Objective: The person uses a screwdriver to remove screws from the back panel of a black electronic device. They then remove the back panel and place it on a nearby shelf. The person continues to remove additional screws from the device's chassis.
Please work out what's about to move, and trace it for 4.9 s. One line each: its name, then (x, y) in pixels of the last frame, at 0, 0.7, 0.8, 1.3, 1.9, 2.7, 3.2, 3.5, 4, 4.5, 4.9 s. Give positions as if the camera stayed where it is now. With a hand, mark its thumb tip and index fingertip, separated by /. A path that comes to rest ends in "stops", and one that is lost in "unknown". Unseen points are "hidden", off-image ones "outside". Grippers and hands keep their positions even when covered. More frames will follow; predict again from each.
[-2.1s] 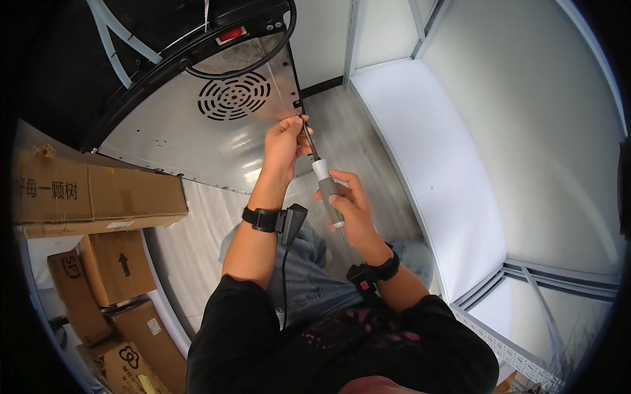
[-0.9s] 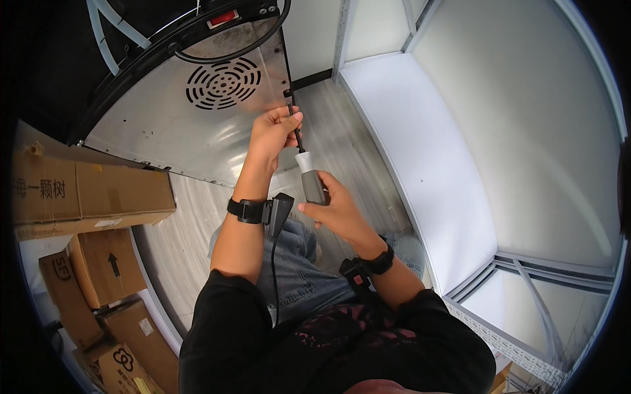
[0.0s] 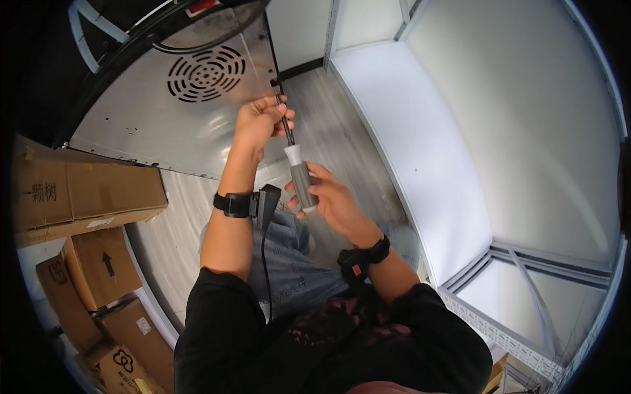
gray and white screwdriver: (295, 159) (292, 158) (292, 159) (294, 159) (298, 158) (312, 162) (392, 174) (413, 190) (411, 199) (376, 165) (307, 172)
small screw: hidden hidden hidden (276, 93) (283, 94) (292, 96) (396, 126) (404, 146) (411, 166) (415, 169) (415, 169)
left hand: (284, 104)/(285, 100) (283, 101)/(284, 102) (284, 102)/(284, 103) (279, 101)/(284, 100) (273, 98)/(284, 98) (282, 98)/(294, 99) (379, 123)/(383, 126) (397, 144)/(396, 145) (404, 170)/(404, 167) (349, 130)/(356, 131) (282, 130)/(290, 127)
right hand: (304, 189)/(298, 164) (298, 190)/(297, 165) (295, 192)/(296, 165) (301, 186)/(300, 163) (292, 191)/(307, 164) (313, 189)/(320, 170) (392, 187)/(388, 184) (415, 199)/(410, 200) (414, 206)/(408, 208) (385, 181)/(377, 175) (321, 189)/(311, 179)

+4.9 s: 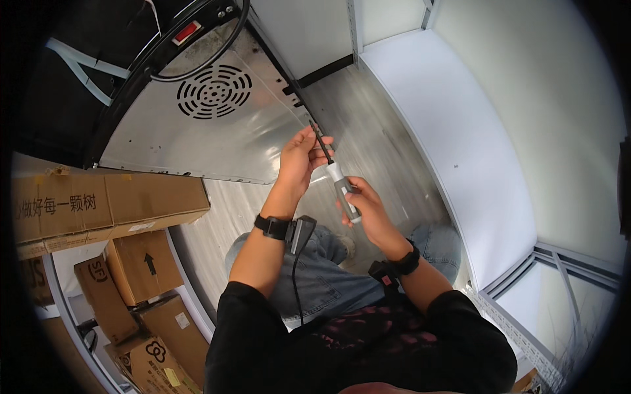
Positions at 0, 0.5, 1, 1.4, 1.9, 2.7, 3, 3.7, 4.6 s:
gray and white screwdriver: (336, 174) (331, 166) (329, 163) (326, 164) (325, 166) (326, 165) (324, 166) (323, 166) (387, 181)
small screw: hidden hidden hidden hidden hidden (307, 117) (308, 118) (307, 119) (376, 135)
left hand: (309, 133)/(318, 129) (307, 128)/(311, 120) (306, 125)/(309, 121) (314, 124)/(307, 122) (314, 125)/(309, 121) (313, 124)/(312, 123) (312, 122)/(313, 122) (303, 116)/(311, 119) (366, 132)/(370, 133)
right hand: (351, 192)/(341, 182) (346, 182)/(337, 173) (344, 180)/(334, 172) (325, 189)/(334, 170) (325, 188)/(328, 175) (327, 189)/(327, 177) (328, 191)/(330, 177) (322, 196)/(328, 181) (387, 196)/(385, 192)

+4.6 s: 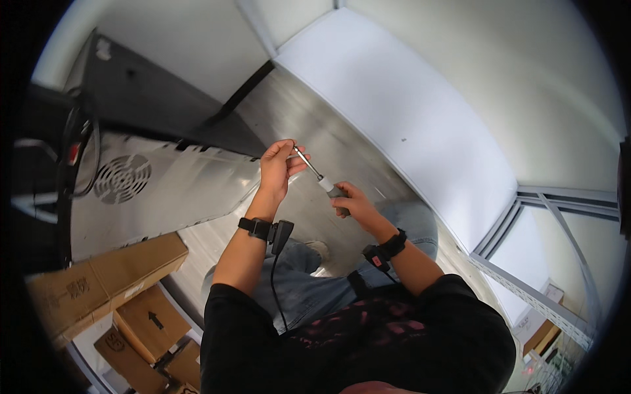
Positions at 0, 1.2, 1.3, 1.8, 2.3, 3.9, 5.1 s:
gray and white screwdriver: (326, 184) (389, 169) (368, 170) (283, 192) (279, 188) (275, 189) (274, 190)
small screw: (294, 146) (396, 137) stops
left hand: (289, 143)/(294, 142) (365, 143)/(367, 143) (340, 143)/(347, 144) (254, 165)/(261, 161) (250, 160)/(258, 158) (245, 159)/(253, 155) (251, 158)/(253, 154)
right hand: (331, 199)/(331, 193) (390, 179)/(389, 182) (369, 181)/(368, 184) (292, 203)/(294, 199) (290, 198)/(291, 191) (289, 198)/(285, 194) (286, 201)/(283, 194)

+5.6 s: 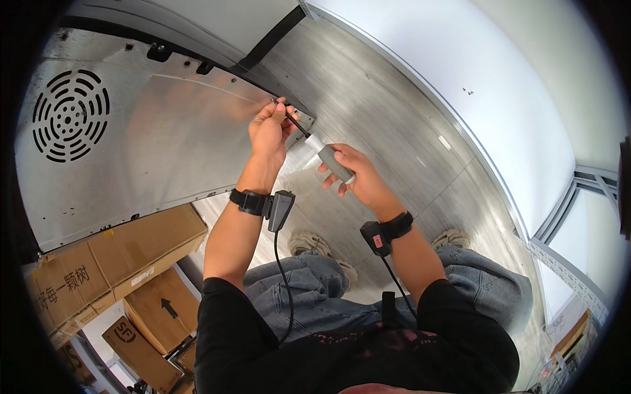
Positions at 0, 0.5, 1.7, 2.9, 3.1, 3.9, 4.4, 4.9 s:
left hand: (282, 103)/(285, 100) (283, 104)/(286, 100) (272, 106)/(284, 99) stops
right hand: (335, 158)/(327, 150) (329, 163)/(325, 149) (342, 153)/(330, 149) (321, 169)/(326, 151) (321, 170)/(328, 150) (335, 158)/(328, 148) (336, 157)/(328, 150) (327, 165)/(331, 146)

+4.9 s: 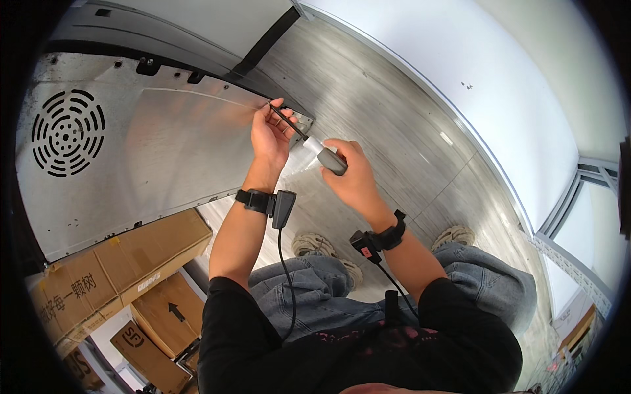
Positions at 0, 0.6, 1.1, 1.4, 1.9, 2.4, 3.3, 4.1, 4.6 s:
gray and white screwdriver: (314, 146) (315, 146) (316, 148) (352, 139) (458, 155) (452, 151) (326, 149) stops
small screw: (269, 103) (269, 104) (270, 105) (317, 84) (466, 89) stops
left hand: (266, 108)/(281, 101) (267, 108)/(281, 100) (269, 106)/(282, 101) (311, 88)/(322, 84) (451, 86)/(448, 86) (439, 86)/(434, 82) (296, 118)/(304, 112) (295, 117)/(301, 112) (300, 115)/(301, 115)
right hand: (326, 167)/(329, 148) (321, 164)/(326, 148) (330, 160)/(326, 151) (367, 151)/(360, 144) (461, 168)/(457, 160) (456, 165)/(452, 156) (344, 160)/(338, 158) (343, 156)/(335, 158) (335, 162)/(335, 157)

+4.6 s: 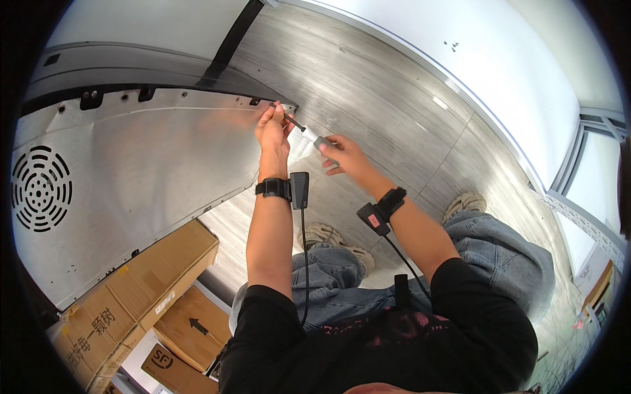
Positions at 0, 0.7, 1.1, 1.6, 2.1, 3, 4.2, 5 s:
right hand: (324, 146)/(325, 141) (322, 149)/(323, 141) (325, 148)/(325, 137) (325, 148)/(324, 138) (323, 150)/(324, 135) (322, 151)/(326, 135) (334, 137)/(326, 143) (320, 152)/(327, 136)

